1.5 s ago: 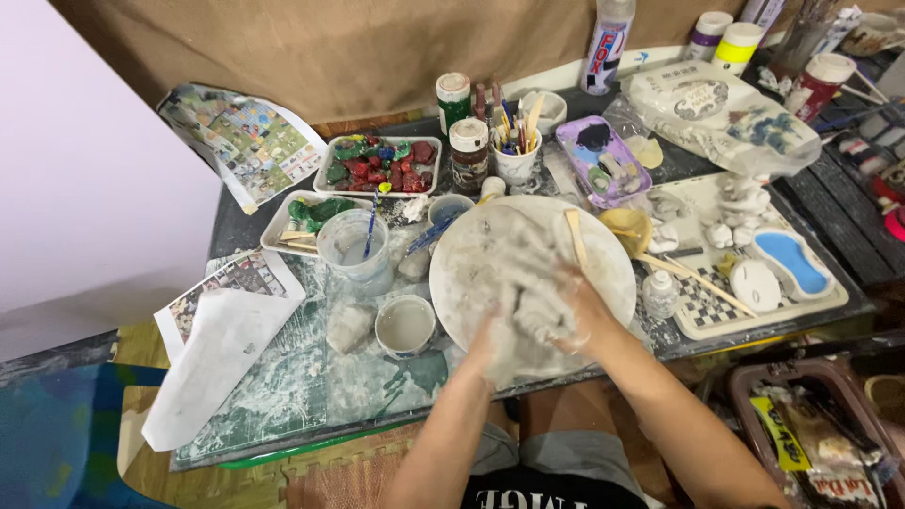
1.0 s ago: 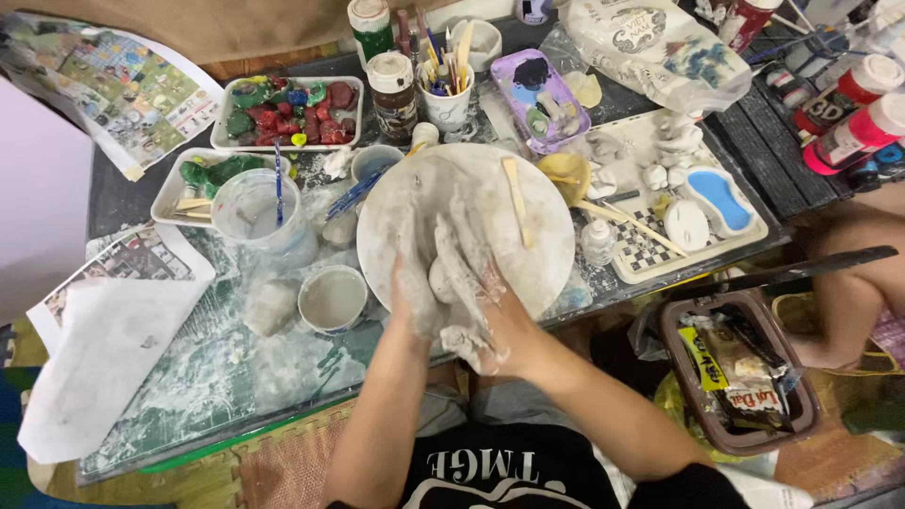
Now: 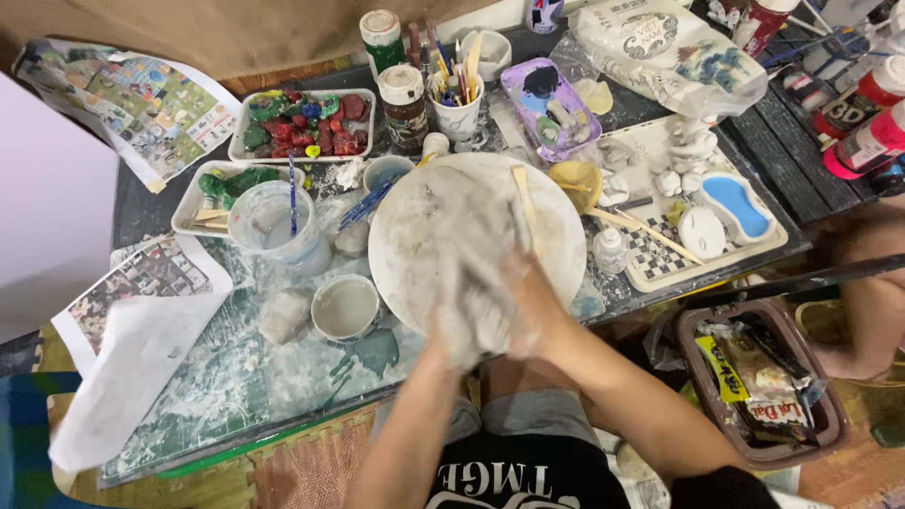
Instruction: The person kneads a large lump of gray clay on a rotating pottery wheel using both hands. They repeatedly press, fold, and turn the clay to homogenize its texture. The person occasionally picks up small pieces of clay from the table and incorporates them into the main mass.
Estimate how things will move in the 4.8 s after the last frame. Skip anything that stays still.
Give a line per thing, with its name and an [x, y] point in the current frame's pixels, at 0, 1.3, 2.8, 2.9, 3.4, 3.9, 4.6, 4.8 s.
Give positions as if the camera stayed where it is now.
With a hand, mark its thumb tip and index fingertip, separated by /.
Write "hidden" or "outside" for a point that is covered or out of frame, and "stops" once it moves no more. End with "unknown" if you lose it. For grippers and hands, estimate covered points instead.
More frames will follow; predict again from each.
gray clay lump: [482, 307] [459, 306] [487, 288] [460, 301] [494, 285] [457, 303] [468, 303] [487, 288]
left hand: [449, 277]/[504, 291] [427, 252]/[468, 254] [459, 256]/[486, 249] [437, 253]/[478, 246] [453, 272]/[467, 244] [438, 267]/[471, 245] [461, 274]/[475, 258] [450, 270]/[468, 260]
right hand: [481, 289]/[475, 231] [443, 333]/[432, 265] [464, 309]/[465, 238] [460, 331]/[455, 255] [464, 311]/[466, 239] [456, 339]/[448, 262] [448, 328]/[452, 253] [468, 301]/[452, 260]

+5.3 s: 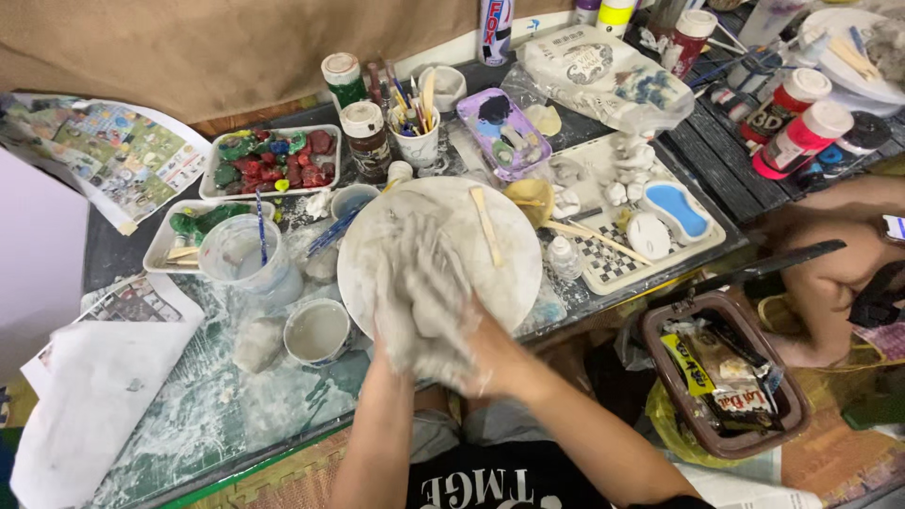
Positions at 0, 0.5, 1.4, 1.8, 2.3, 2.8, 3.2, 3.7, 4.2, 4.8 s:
gray clay lump: [426, 311] [488, 286] [427, 288] [421, 258] [432, 256] [418, 279] [443, 269] [445, 252] [424, 252] [438, 269]
left hand: [408, 266]/[443, 256] [443, 277]/[472, 258] [405, 233]/[446, 236] [393, 211]/[443, 222] [408, 224]/[450, 223] [398, 225]/[442, 218] [418, 237]/[453, 239] [427, 260]/[437, 247] [421, 262]/[429, 253] [440, 258]/[413, 219]
right hand: [443, 336]/[443, 272] [450, 308]/[455, 235] [427, 313]/[413, 244] [417, 244]/[415, 191] [424, 260]/[407, 205] [410, 273]/[393, 226] [418, 264]/[411, 204] [444, 220]/[430, 198] [428, 249]/[419, 216] [465, 242]/[444, 219]

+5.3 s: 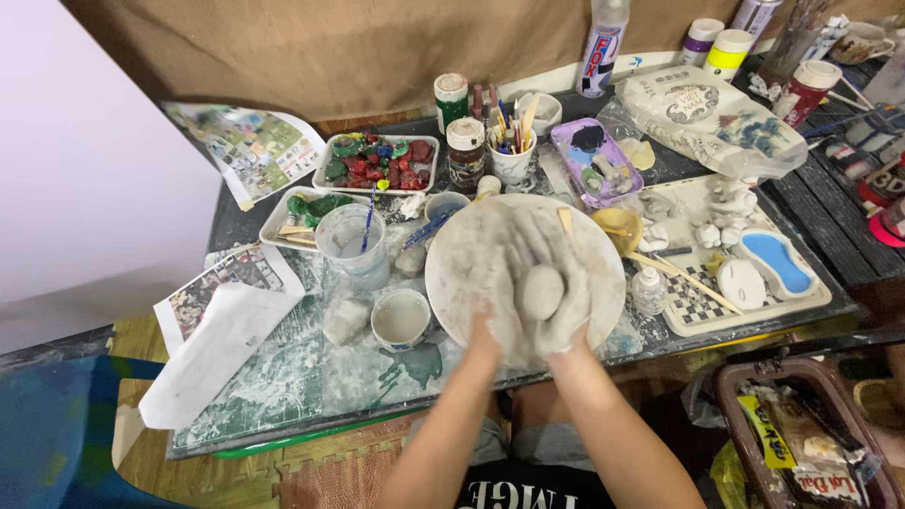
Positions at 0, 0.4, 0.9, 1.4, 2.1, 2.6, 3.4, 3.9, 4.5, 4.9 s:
gray clay lump: [540, 291] [518, 297] [511, 297] [524, 308] [525, 303] [515, 286] [486, 310] [510, 314] [515, 299] [530, 303]
left hand: [507, 276]/[492, 252] [476, 247]/[512, 246] [500, 256]/[527, 250] [516, 271]/[527, 261] [505, 263]/[531, 262] [485, 275]/[503, 272] [486, 268]/[501, 268] [480, 251]/[512, 252] [483, 271]/[526, 274] [500, 264]/[531, 266]
right hand: [555, 258]/[539, 236] [499, 315]/[498, 253] [513, 291]/[509, 250] [532, 266]/[511, 264] [522, 287]/[532, 238] [517, 246]/[526, 213] [508, 297]/[499, 235] [502, 307]/[504, 244] [517, 308]/[521, 248] [523, 311]/[532, 256]

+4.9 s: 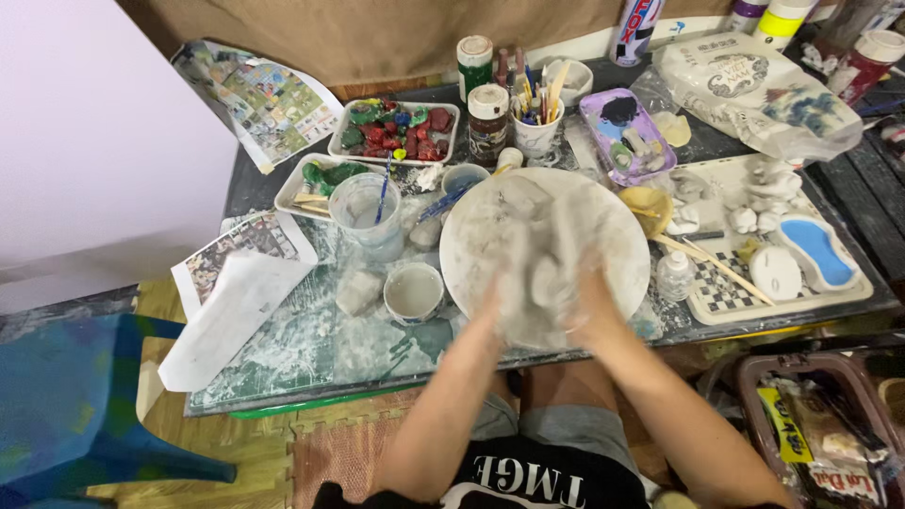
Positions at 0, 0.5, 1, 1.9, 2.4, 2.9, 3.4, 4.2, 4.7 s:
gray clay lump: [546, 280] [518, 283] [551, 283] [520, 290] [566, 271] [569, 286] [530, 281] [559, 276] [549, 269]
left hand: [516, 238]/[548, 242] [526, 248]/[559, 247] [534, 257]/[554, 257] [492, 243]/[537, 236] [518, 239]/[552, 234] [518, 242]/[567, 242] [513, 247]/[544, 247] [558, 260]/[547, 226] [575, 294]/[558, 249]
right hand: [538, 288]/[551, 231] [537, 294]/[546, 238] [541, 292]/[554, 244] [529, 290]/[537, 242] [550, 271]/[555, 223] [536, 344]/[555, 254] [567, 237]/[569, 196] [617, 229]/[567, 200] [570, 261]/[563, 221]

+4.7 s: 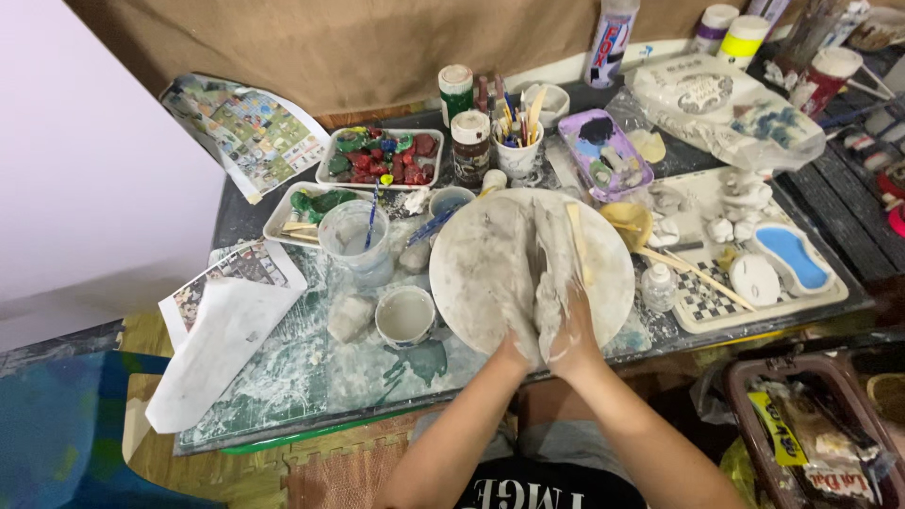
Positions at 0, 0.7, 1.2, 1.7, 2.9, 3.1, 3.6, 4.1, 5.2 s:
gray clay lump: [537, 294] [542, 301] [523, 322] [532, 334] [527, 281] [525, 283] [527, 285] [527, 293] [539, 299]
left hand: [564, 317]/[545, 274] [518, 312]/[503, 261] [512, 331]/[514, 289] [520, 355]/[510, 315] [513, 324]/[500, 265] [513, 312]/[498, 265] [517, 312]/[502, 261] [508, 317]/[508, 271] [503, 322]/[525, 280]
right hand: [556, 286]/[548, 248] [610, 250]/[573, 212] [545, 364]/[542, 315] [534, 367]/[538, 307] [555, 300]/[552, 260] [545, 297]/[543, 260] [548, 303]/[545, 271] [550, 308]/[548, 274] [555, 316]/[547, 286]

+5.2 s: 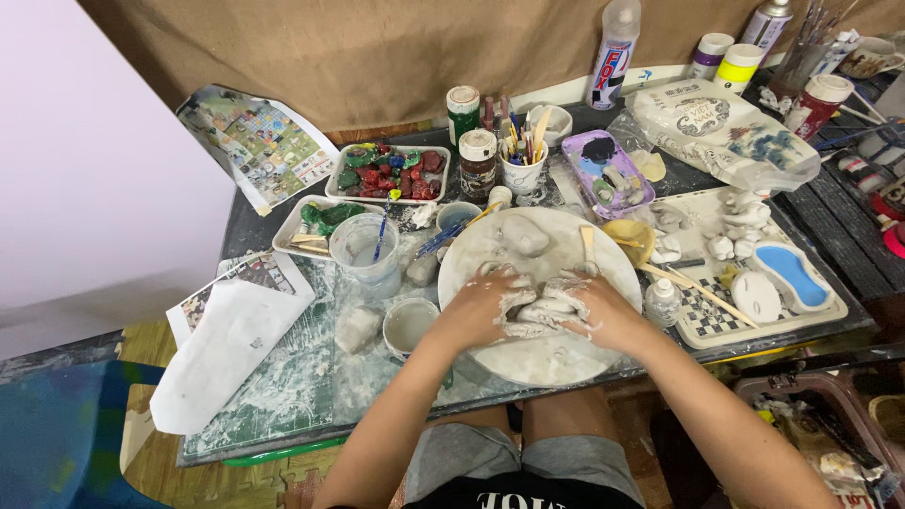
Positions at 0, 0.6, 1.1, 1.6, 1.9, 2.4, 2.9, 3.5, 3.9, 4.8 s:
gray clay lump: [544, 307] [549, 308] [561, 297] [556, 300] [567, 293] [570, 294] [560, 300] [558, 301] [558, 300] [549, 297]
left hand: [508, 329]/[531, 288] [527, 336]/[532, 287] [542, 325]/[549, 276] [547, 316]/[552, 283] [549, 321]/[556, 269] [548, 317]/[552, 271] [550, 315]/[555, 276] [545, 315]/[555, 284] [539, 322]/[552, 278] [521, 308]/[527, 276]
right hand: [560, 323]/[552, 294] [572, 323]/[560, 278] [589, 313]/[573, 276] [572, 294]/[562, 280] [601, 287]/[581, 260] [609, 300]/[595, 274] [587, 326]/[588, 294] [581, 318]/[577, 300] [588, 312]/[589, 291] [586, 302]/[581, 278]

